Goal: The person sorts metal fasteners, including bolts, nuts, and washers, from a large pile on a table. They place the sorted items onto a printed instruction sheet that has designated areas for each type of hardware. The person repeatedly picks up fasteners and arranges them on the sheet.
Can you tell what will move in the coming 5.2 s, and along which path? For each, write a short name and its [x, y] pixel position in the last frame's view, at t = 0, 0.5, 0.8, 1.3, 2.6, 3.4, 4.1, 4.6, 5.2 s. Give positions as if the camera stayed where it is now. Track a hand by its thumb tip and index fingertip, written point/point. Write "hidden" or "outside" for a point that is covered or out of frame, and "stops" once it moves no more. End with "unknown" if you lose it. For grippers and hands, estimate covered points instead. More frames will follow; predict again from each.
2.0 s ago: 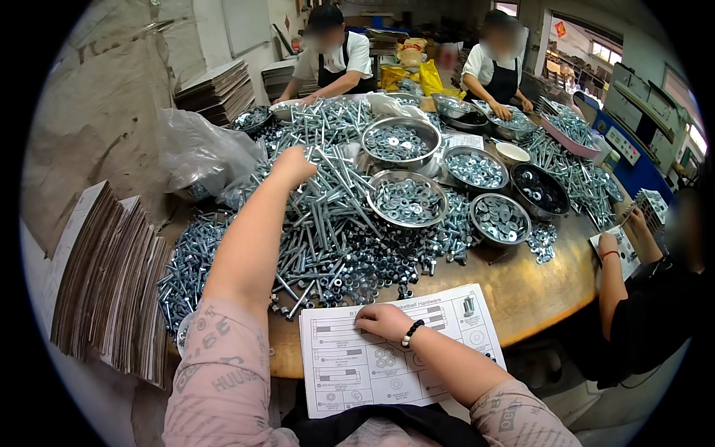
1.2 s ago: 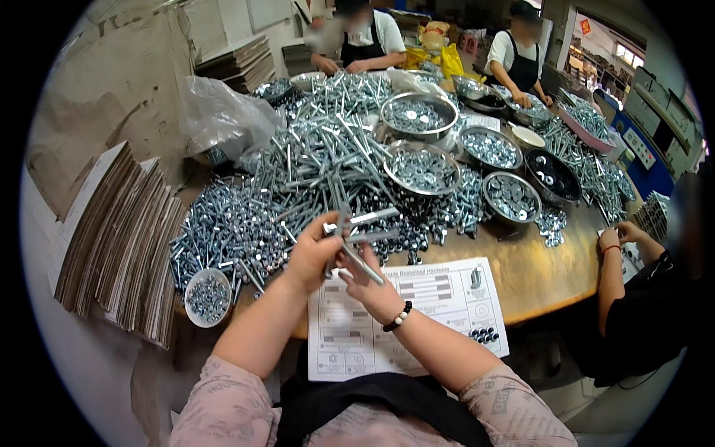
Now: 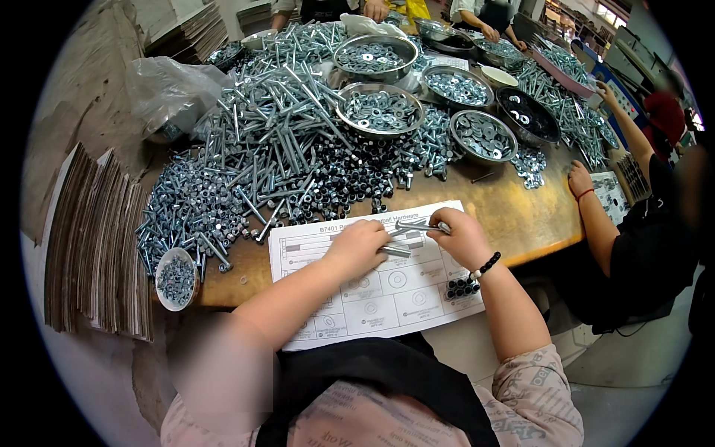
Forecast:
bunch of long silver bolts: [404, 237] [382, 235] [387, 234] [383, 241] [390, 236] [389, 241] [400, 238] [392, 238] [382, 240]
left hand: [382, 251]/[384, 241] [363, 255]/[362, 236] [374, 250]/[374, 218] [362, 250]/[364, 222] [275, 210]/[267, 206] [369, 262]/[367, 241] [389, 254]/[385, 227] [350, 217]/[355, 209] [247, 253]/[241, 236]
right hand: [430, 231]/[432, 224] [406, 231]/[413, 225] [406, 207]/[410, 204] [394, 255]/[394, 244] [419, 229]/[420, 225] [414, 241]/[409, 231] [442, 203]/[418, 201] [440, 200]/[420, 198] [390, 210]/[380, 204]

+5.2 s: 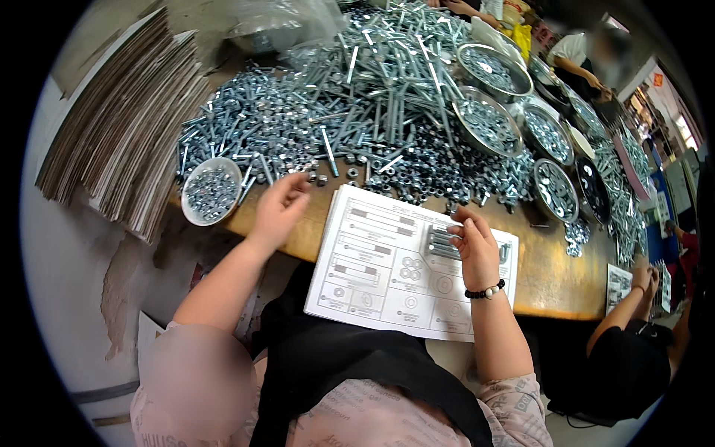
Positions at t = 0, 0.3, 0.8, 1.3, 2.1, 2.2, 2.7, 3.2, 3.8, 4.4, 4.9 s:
group of large silver nuts: hidden hidden hidden [308, 186] [314, 183] [313, 184] [319, 184] [401, 207] [410, 259] [409, 266] [414, 269]
left hand: [306, 198]/[305, 178] [296, 190]/[300, 166] [299, 190]/[297, 183] [304, 196]/[304, 182] [311, 181]/[303, 179] [305, 175]/[301, 170] [305, 204]/[300, 199] [304, 207]/[302, 191] [390, 260]/[394, 242] [400, 282]/[407, 257] [337, 224]/[341, 207]
right hand: [468, 219]/[458, 209] [383, 205]/[382, 198] [323, 182]/[329, 177] [320, 188]/[317, 169] [321, 189]/[329, 186] [323, 180]/[330, 178] [326, 191]/[326, 180] [399, 216]/[400, 203] [418, 280]/[423, 258] [418, 281]/[422, 261] [437, 282]/[441, 261]

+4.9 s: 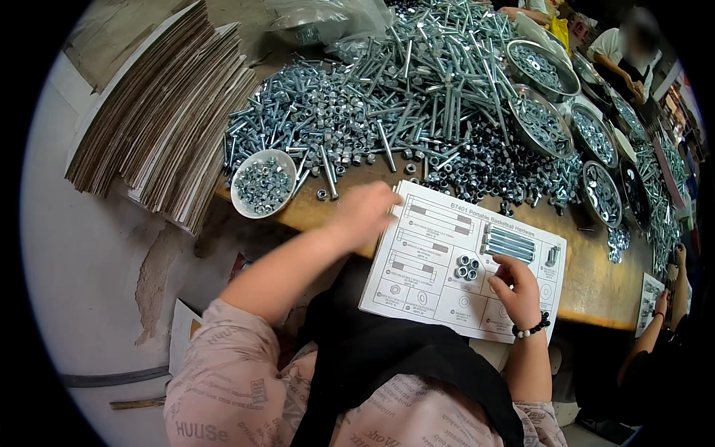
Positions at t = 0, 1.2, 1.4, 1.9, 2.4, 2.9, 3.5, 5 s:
pair of medium silver bolts: hidden [297, 106] [345, 113] [420, 262] [418, 269] stops
left hand: [394, 220]/[399, 202] [288, 116]/[286, 105] [332, 128]/[329, 113] [408, 267]/[399, 253] [394, 274]/[408, 254] [404, 277]/[411, 261] [392, 275]/[401, 252] [266, 174]/[261, 164]
right hand: [489, 282]/[495, 261] [469, 277]/[471, 261] [464, 276]/[466, 259] [458, 277]/[460, 268] [448, 283]/[450, 278] [453, 282]/[452, 273] [557, 219]/[559, 216] [564, 252]/[564, 243]

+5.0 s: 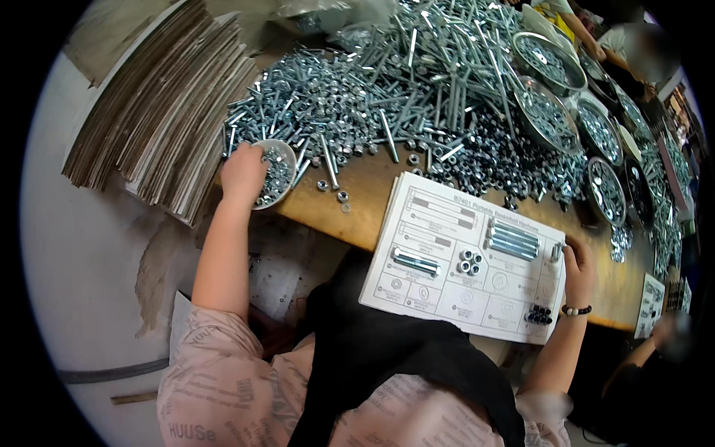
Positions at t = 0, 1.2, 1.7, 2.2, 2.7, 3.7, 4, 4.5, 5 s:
stack of small silver washers: hidden hidden hidden hidden [545, 111] [507, 238] [503, 278] [505, 294] [506, 309]
small silver washer: hidden hidden hidden hidden hidden [516, 242] [587, 273] [585, 280] [581, 132]
left hand: [264, 166]/[260, 155] [390, 288]/[394, 270] [373, 206]/[377, 196] [376, 212]/[380, 205] [378, 212]/[382, 205] [499, 254]/[513, 221] [495, 287]/[510, 274] [492, 309]/[501, 306] [483, 280]/[496, 262]
right hand: [567, 249]/[568, 239] [548, 275]/[551, 262] [579, 186]/[579, 178] [522, 115]/[529, 104] [544, 109]/[542, 102] [517, 250]/[527, 233] [589, 279]/[599, 268] [585, 287]/[595, 275] [577, 138]/[580, 123]

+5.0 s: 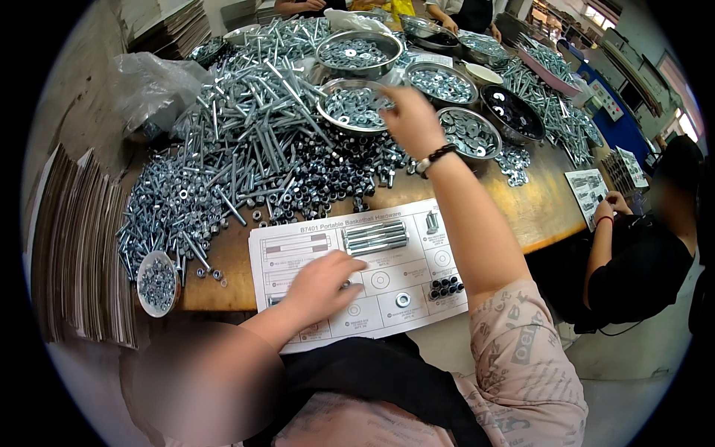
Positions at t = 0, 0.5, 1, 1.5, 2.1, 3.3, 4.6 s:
printed hardware instruction sheet: [357, 274] [357, 274] [357, 274] [357, 274] [357, 274] [360, 278] [479, 256]
wide flat silver washers: hidden hidden hidden [464, 143] [442, 253] [550, 214] [550, 214]
left hand: [357, 289]/[361, 268] [238, 270]/[238, 260] [243, 271]/[245, 262] [244, 268]/[246, 261] [242, 267]/[244, 260] [253, 247]/[252, 232] [394, 233]/[397, 210]
right hand: [382, 110]/[381, 94] [474, 143]/[472, 140] [467, 146]/[468, 135] [461, 147]/[466, 140] [440, 257]/[437, 248] [473, 291]/[473, 280] [518, 283]/[507, 269]

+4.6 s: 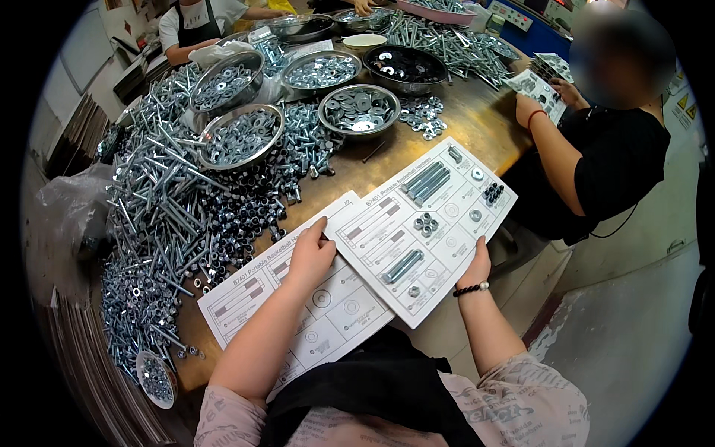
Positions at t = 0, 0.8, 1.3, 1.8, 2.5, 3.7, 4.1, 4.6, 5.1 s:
printed hardware instruction sheet: [425, 227] [456, 187] [463, 132] stops
short silver bolts: hidden hidden hidden [332, 163] [354, 219] [351, 219] [348, 219] hidden hidden
left hand: [327, 242]/[322, 217] [364, 267]/[361, 237] [294, 285]/[288, 261] [281, 287]/[273, 265] [279, 287]/[270, 264] [356, 229]/[341, 206] [351, 234]/[335, 210] [267, 244]/[272, 228] [279, 236]/[282, 228]
right hand: [480, 235]/[464, 225] [512, 195]/[501, 190] [366, 163]/[363, 156] [333, 169]/[330, 155] [368, 218]/[355, 213] [351, 209]/[349, 204] [349, 206]/[346, 199] [289, 217]/[283, 208] [299, 219]/[293, 219]

